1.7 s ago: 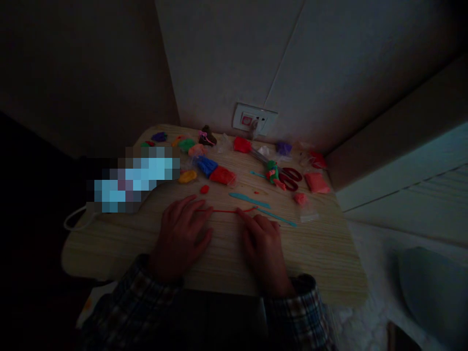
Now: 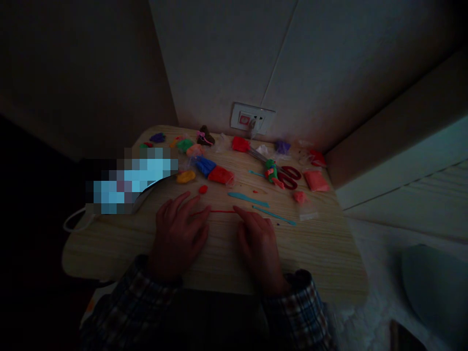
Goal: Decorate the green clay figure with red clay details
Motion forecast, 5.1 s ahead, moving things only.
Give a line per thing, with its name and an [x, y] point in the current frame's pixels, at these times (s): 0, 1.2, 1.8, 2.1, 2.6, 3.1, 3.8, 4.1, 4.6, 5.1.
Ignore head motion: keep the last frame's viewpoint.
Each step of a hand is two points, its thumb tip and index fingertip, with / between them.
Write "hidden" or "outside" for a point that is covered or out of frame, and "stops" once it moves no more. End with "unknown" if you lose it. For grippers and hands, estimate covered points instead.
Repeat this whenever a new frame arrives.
left hand: [204, 223]/[210, 211] [206, 225]/[215, 217] [209, 227]/[218, 213] [211, 227]/[219, 218] [211, 226]/[220, 214] [212, 226]/[221, 215] [214, 228]/[223, 211] [214, 228]/[223, 214] [200, 220]/[208, 205] [203, 221]/[210, 211]

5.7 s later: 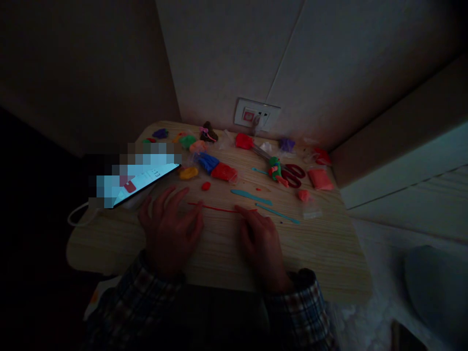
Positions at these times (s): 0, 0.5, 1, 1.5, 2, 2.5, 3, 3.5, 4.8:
green and red clay figure: [276, 170] [276, 170] [276, 170] [276, 170] [276, 170] [276, 170] [276, 170] [276, 169] [267, 184]
left hand: [200, 213]/[204, 207] [201, 214]/[204, 210] [200, 214]/[206, 210] [193, 211]/[196, 208] [194, 214]/[197, 207] [199, 215]/[205, 202] [211, 216]/[217, 204] [219, 212]/[223, 210] [205, 206]/[210, 198]
right hand: [245, 222]/[234, 208] [246, 223]/[234, 209] [246, 223]/[234, 210] [246, 223]/[234, 211] [250, 221]/[239, 209] [255, 216]/[247, 207] [281, 185]/[291, 177] [273, 172]/[283, 166] [273, 191]/[273, 187]

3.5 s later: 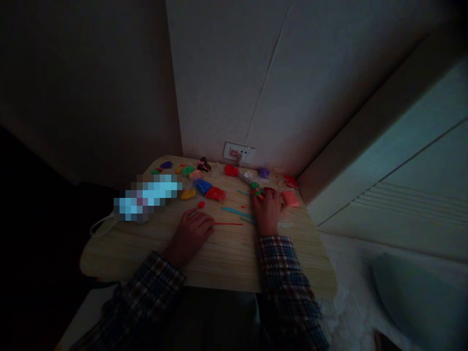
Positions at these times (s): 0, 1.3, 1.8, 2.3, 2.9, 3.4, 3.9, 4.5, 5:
thin red clay strip: [222, 223] [222, 223] [222, 223] [222, 223] [222, 223] [222, 223] [213, 222] [214, 222] [200, 213]
green and red clay figure: [257, 191] [251, 203] stops
light blue plastic sculpting knife: [237, 213] [237, 213] [237, 213] [237, 210] [240, 216] [219, 235] [218, 235] [231, 235] [252, 236]
left hand: [212, 225]/[216, 225] [201, 221]/[205, 215] [196, 219]/[200, 217] [187, 212]/[193, 211] [188, 220]/[195, 213] [191, 216]/[193, 211] [200, 221]/[201, 214] [209, 222]/[210, 221] [204, 214]/[203, 215]
right hand: [255, 194]/[262, 189] [255, 208]/[256, 205] [254, 212]/[251, 210] [249, 213]/[248, 215] [243, 218]/[247, 218] [225, 240]/[221, 242] [224, 247]/[215, 241] [235, 242]/[232, 246] [257, 244]/[255, 249]

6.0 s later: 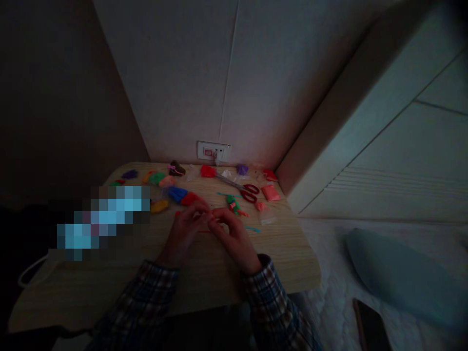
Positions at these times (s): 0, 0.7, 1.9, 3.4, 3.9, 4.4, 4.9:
green and red clay figure: [234, 205] [233, 203] [214, 217] [220, 224] stops
left hand: [213, 214]/[209, 216] [199, 204]/[204, 207] [202, 214]/[208, 203] [210, 215]/[217, 211] [211, 215]/[218, 209] [212, 216]/[219, 210] [214, 220]/[220, 214]
right hand: [206, 222]/[208, 224] [234, 206]/[233, 198] [227, 210]/[226, 201] [229, 220]/[200, 200] [228, 224]/[197, 203] [226, 224]/[196, 203] [220, 222]/[197, 208]

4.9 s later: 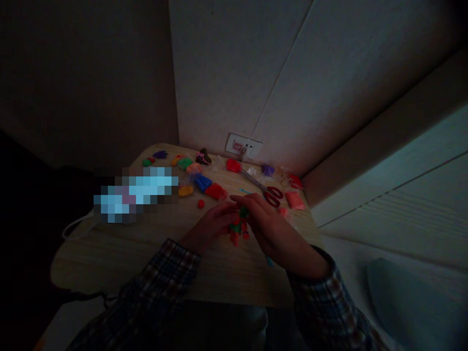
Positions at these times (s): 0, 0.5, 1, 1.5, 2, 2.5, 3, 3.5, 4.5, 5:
thin red clay strip: hidden hidden [253, 218] [249, 216] [249, 218] [249, 219] [247, 216] [246, 217] [245, 219] [243, 222]
green and red clay figure: [240, 223] [239, 222] [241, 221] [239, 219] [239, 219] [239, 220] [239, 218] [240, 215] [237, 213] [235, 216]
left hand: [239, 215]/[244, 210] [243, 218]/[246, 213] [244, 216]/[246, 213] [241, 213]/[244, 209] [239, 212]/[244, 208] [239, 212]/[243, 206] [236, 212]/[242, 204] [236, 221]/[240, 200] [237, 212]/[236, 201] [240, 212]/[236, 204]
right hand: [249, 219]/[228, 200] [242, 220]/[228, 199] [257, 217]/[251, 212] [252, 218]/[248, 221] [252, 220]/[247, 222] [252, 220]/[248, 222] [252, 222]/[247, 220] [254, 224]/[249, 224] [256, 227]/[251, 224] [254, 231]/[252, 227]

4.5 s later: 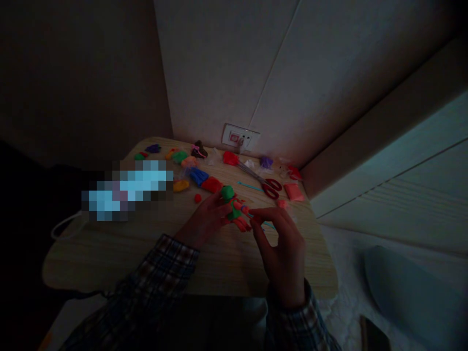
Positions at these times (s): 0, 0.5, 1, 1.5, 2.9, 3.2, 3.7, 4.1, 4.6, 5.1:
green and red clay figure: [234, 207] [232, 210] [232, 213] hidden [241, 217] stops

